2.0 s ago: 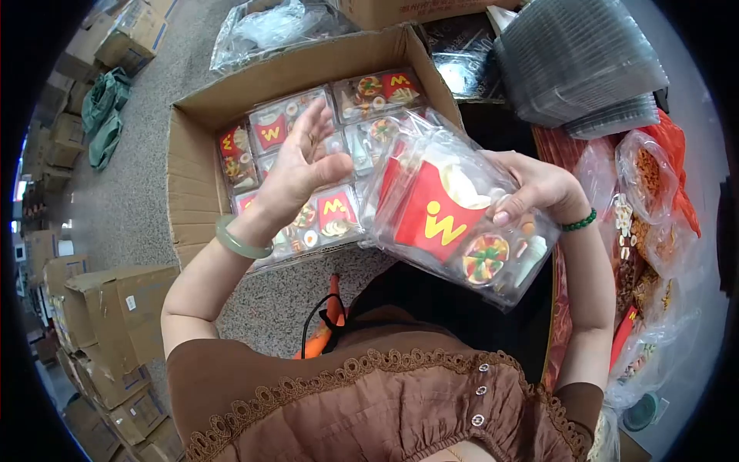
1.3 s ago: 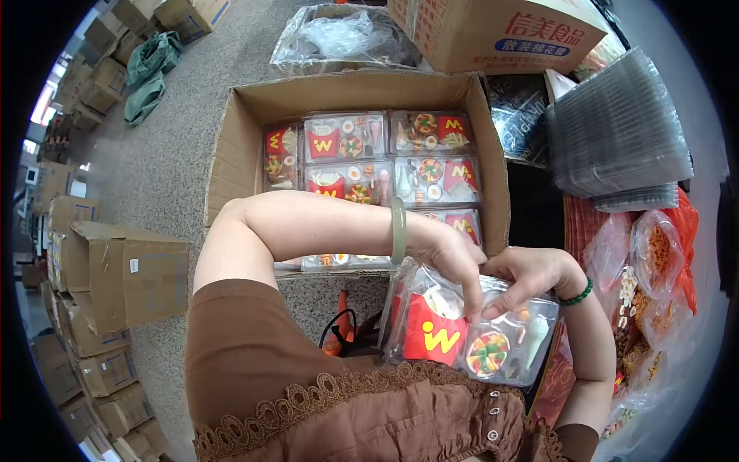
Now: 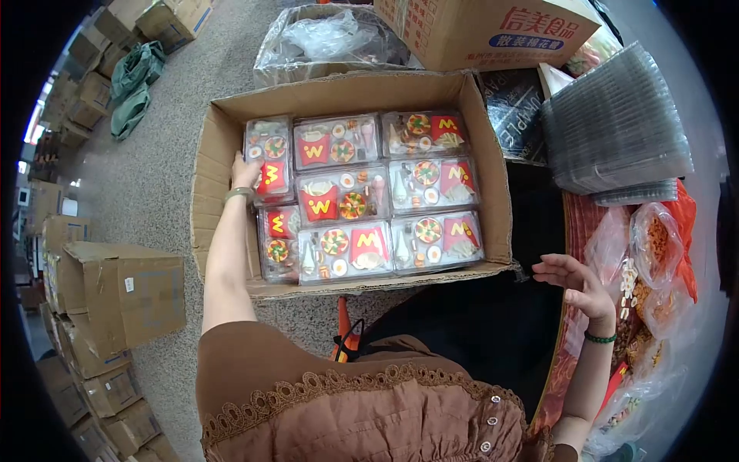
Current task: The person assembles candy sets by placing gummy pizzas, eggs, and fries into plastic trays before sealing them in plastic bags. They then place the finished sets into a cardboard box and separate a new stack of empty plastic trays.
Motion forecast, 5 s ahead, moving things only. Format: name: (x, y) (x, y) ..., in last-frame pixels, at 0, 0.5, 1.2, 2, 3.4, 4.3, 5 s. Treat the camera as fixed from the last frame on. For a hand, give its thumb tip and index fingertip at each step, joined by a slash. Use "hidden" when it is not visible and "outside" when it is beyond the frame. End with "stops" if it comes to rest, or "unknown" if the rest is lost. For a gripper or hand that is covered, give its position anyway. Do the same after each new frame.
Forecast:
small stack of clear plastic trays: (649, 112) (649, 112) (649, 112) (655, 82) (680, 210) (637, 251) (617, 318)
pile of clear plastic bags: (607, 245) (607, 245) (607, 245) (607, 245) (607, 245) (612, 294) (627, 300)
left hand: (256, 161)/(244, 151) (280, 168)/(264, 146) (275, 167)/(259, 145) (663, 146)/(672, 109) (714, 293)/(714, 276) (671, 299)/(665, 285) (626, 362)/(627, 351)
right hand: (569, 298)/(546, 256) (568, 327)/(553, 285) (575, 349)/(574, 318) (681, 124)/(681, 122) (645, 338)/(656, 327) (610, 298)/(614, 294) (616, 371)/(619, 366)

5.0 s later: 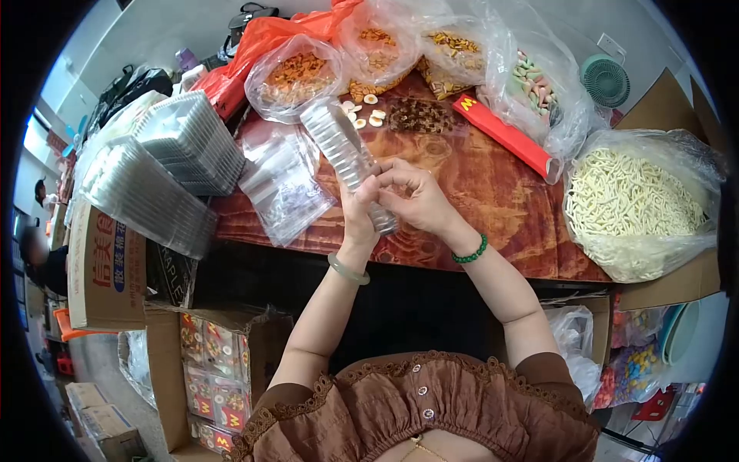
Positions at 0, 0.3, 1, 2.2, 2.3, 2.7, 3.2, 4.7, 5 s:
small stack of clear plastic trays: (346, 159) (315, 192) (357, 169) (393, 173) (396, 175) (373, 191) (354, 255) (412, 198) (440, 206)
single clear plastic tray: hidden (381, 158) (476, 166) stops
left hand: (361, 179)/(370, 156) (331, 214)/(331, 183) (353, 187)/(383, 158) (389, 177)/(411, 166) (389, 185)/(423, 168) (401, 207)/(373, 174) (360, 283)/(353, 232) (400, 219)/(438, 213) (467, 241)/(440, 186)
right hand: (376, 195)/(370, 188) (415, 149)/(413, 151) (379, 203)/(377, 196) (428, 198)/(426, 188) (412, 207)/(410, 199) (404, 216)/(395, 210) (398, 178)/(405, 170) (436, 236)/(428, 232) (480, 238)/(479, 238)

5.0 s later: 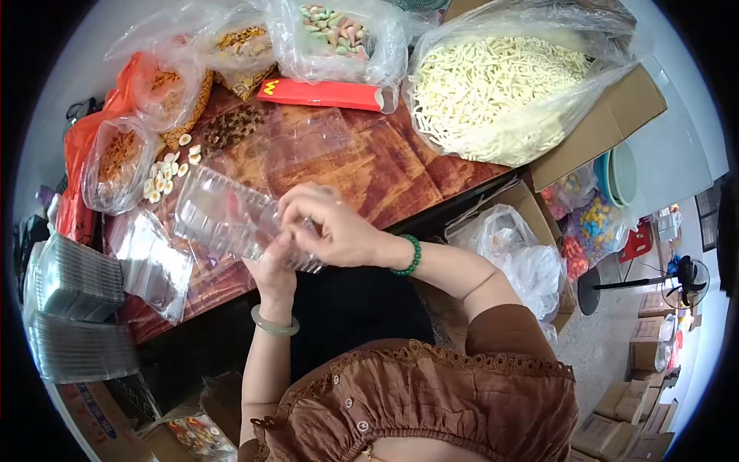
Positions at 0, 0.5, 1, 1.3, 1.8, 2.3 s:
small stack of clear plastic trays: (242, 219) (258, 216) (269, 220) (284, 259) (207, 235) hidden
single clear plastic tray: hidden hidden (305, 206) (357, 190) (264, 225) hidden
left hand: (283, 237)/(243, 196) (273, 229)/(285, 199) (310, 244)/(277, 205) (299, 283)/(283, 234) (212, 240)/(223, 208) unknown
right hand: (294, 226)/(294, 227) (297, 254)/(298, 245) (334, 198)/(335, 198) (367, 157)/(370, 155) (266, 251)/(245, 199) unknown

